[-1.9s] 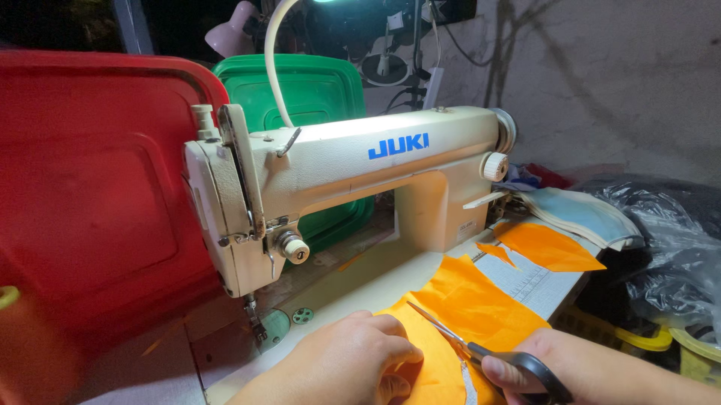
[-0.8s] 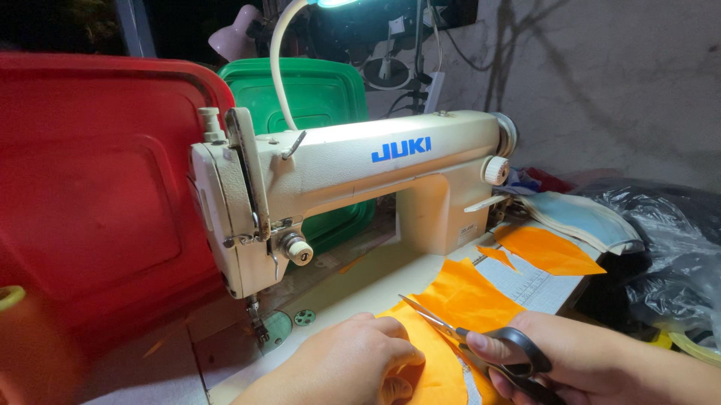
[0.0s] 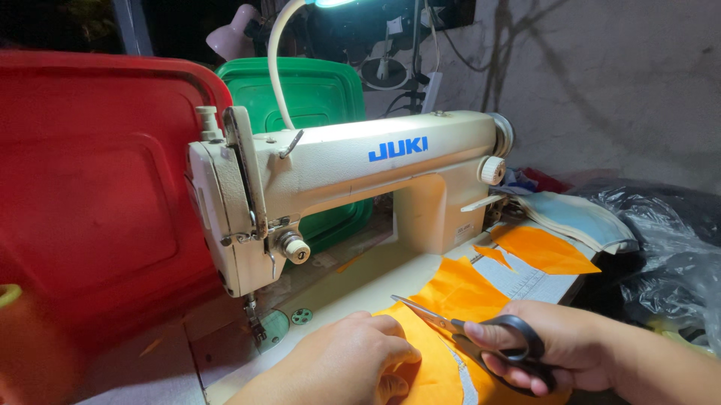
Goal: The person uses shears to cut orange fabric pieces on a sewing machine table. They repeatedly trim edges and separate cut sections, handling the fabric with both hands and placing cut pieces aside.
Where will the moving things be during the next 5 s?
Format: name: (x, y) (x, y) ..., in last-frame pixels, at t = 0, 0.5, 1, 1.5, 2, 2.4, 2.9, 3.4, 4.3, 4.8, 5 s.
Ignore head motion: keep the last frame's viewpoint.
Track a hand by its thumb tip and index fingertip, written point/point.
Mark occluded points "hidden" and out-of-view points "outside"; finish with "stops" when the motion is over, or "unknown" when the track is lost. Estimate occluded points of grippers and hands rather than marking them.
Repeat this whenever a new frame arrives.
black-handled scissors: (462, 331) (470, 313) (420, 267) (384, 249) (478, 266) (471, 279) (494, 239) (453, 277) stops
large orange fabric sheet: (473, 299) (487, 320) (480, 328) (462, 301) (469, 296) (485, 289) (490, 275) (485, 278) (484, 259) stops
small rounded orange fabric piece: (427, 358) (430, 358) (420, 348) (408, 343) (409, 337) (418, 349) (423, 350) (422, 353) (427, 365) (431, 362) (433, 360)
left hand: (387, 392)/(410, 377) (388, 393)/(402, 383) (391, 387)/(407, 378) (395, 389)/(408, 381) (388, 386)/(399, 381) (389, 384)/(407, 372) (393, 385)/(410, 371) (393, 388)/(410, 373) (392, 389)/(413, 371) (403, 394)/(418, 379) (404, 396)/(428, 376)
right hand: (468, 327)/(502, 372) (485, 299)/(508, 348) (434, 294)/(444, 300) (407, 287)/(410, 272) (510, 307)/(496, 283) (516, 300)/(486, 279) (527, 261)/(503, 234) (484, 289)/(467, 266) (410, 331)/(422, 319) (423, 332)/(431, 326) (441, 341)/(454, 337)

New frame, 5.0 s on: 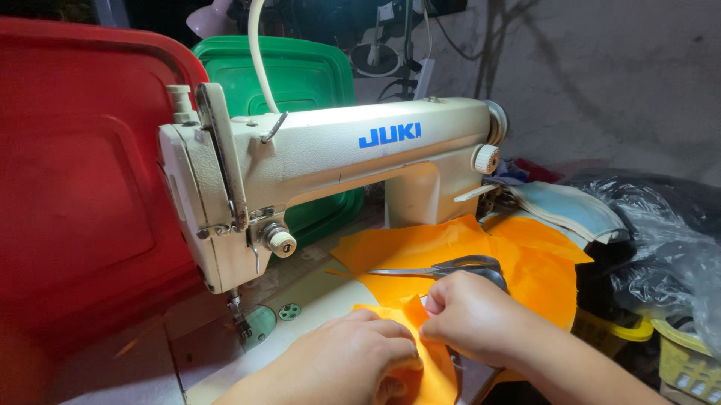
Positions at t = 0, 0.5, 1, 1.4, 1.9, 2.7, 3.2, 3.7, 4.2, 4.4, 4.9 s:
small rounded orange fabric piece: (422, 354) (424, 347) (419, 347) (419, 346) (428, 350) (401, 358) (398, 364) stops
left hand: (392, 393)/(417, 372) (395, 382)/(414, 370) (399, 386)/(404, 374) (398, 390)/(404, 381) (408, 398)/(414, 388) (346, 337)/(336, 342) (349, 389)/(325, 363) (351, 392)/(322, 366) (352, 390)/(323, 366) stops
right hand: (431, 335)/(443, 330) (443, 324)/(452, 306) (418, 329)/(431, 309) (426, 331)/(449, 333) (468, 365)/(484, 344) (443, 394)/(442, 373) (443, 402)/(445, 377) (440, 402)/(442, 377) outside/(410, 367) stops

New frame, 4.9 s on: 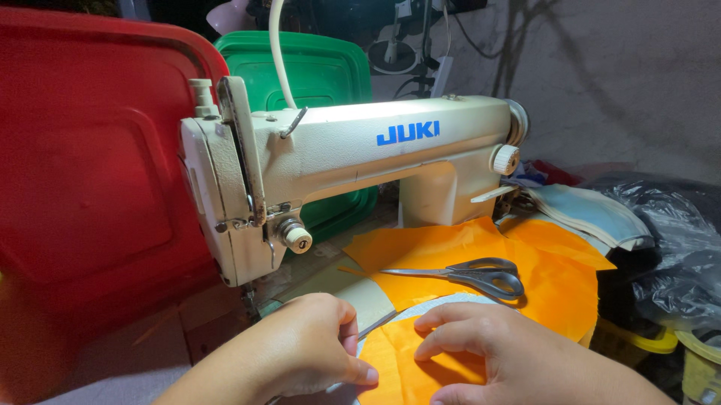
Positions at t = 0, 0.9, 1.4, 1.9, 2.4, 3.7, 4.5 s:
black-handled scissors: (452, 273) (452, 273) (452, 273) (452, 273) (452, 273) (499, 268) outside
small rounded orange fabric piece: (411, 362) (432, 367) (448, 359) (448, 357) (450, 356) (449, 355) (447, 367)
left hand: (370, 387)/(341, 361) (395, 395)/(399, 383) (401, 396)/(436, 383) (408, 404)/(434, 397) (417, 395)/(441, 393) (417, 397)/(447, 389) outside/(448, 387)
right hand: outside/(429, 371) (455, 403)/(435, 366) (519, 355)/(517, 356) (486, 359)/(495, 352) (498, 359)/(501, 353) (542, 298)/(535, 289) (550, 389)/(559, 388)

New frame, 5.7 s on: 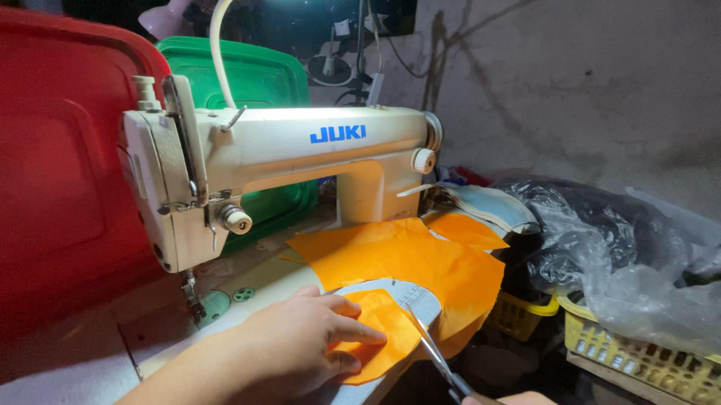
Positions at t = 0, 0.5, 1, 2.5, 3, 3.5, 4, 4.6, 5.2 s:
black-handled scissors: hidden (447, 367) (449, 364) (449, 364) (451, 356) (451, 357) (452, 359) (443, 348) (445, 347)

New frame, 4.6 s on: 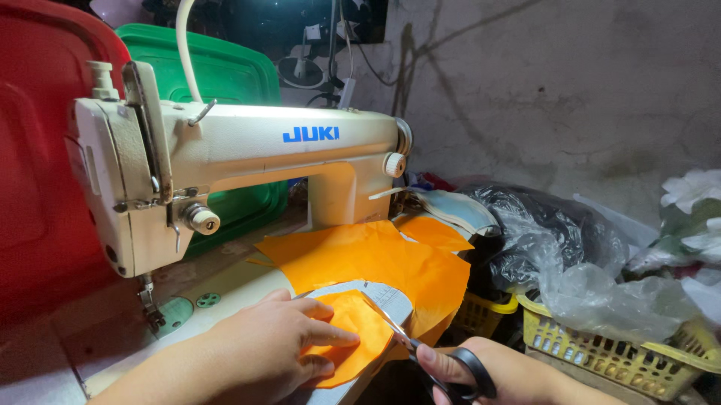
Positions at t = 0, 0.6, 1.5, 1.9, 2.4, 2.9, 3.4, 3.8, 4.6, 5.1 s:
black-handled scissors: (412, 345) (414, 344) (413, 344) (412, 343) (410, 340) (409, 343) (410, 341) (412, 339) (444, 341) (448, 338)
right hand: (424, 349)/(449, 402) (422, 345)/(446, 397) (422, 346)/(447, 400) (422, 342)/(447, 400) (422, 340)/(447, 396) (418, 342)/(445, 398) (418, 348)/(447, 400) (429, 333)/(448, 390) (468, 320)/(473, 365) (483, 327)/(494, 381)

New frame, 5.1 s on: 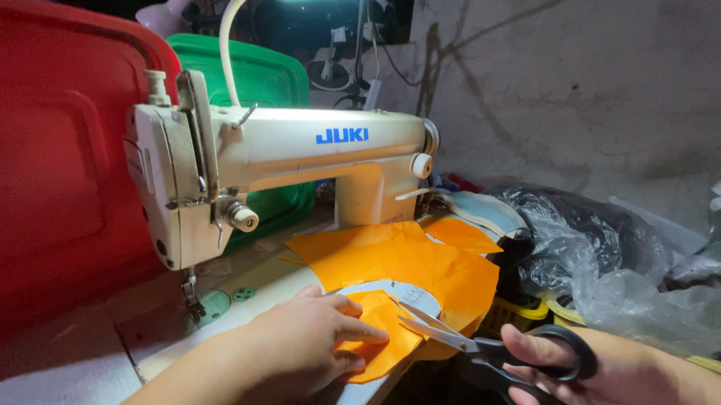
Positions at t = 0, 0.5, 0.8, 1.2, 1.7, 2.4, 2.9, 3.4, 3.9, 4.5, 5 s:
black-handled scissors: (479, 348) outside (489, 383) (445, 338) (425, 330) (443, 331) (436, 243) (413, 258) (421, 263) stops
right hand: (515, 337)/(526, 394) (557, 383)/outside (524, 375)/outside (463, 323)/(481, 372) (430, 324)/(455, 371) (463, 374)/(482, 388) (462, 276)/(460, 264) (431, 265)/(421, 261) (407, 329)/(394, 322) (427, 334)/(398, 310) (426, 364)/(396, 320)

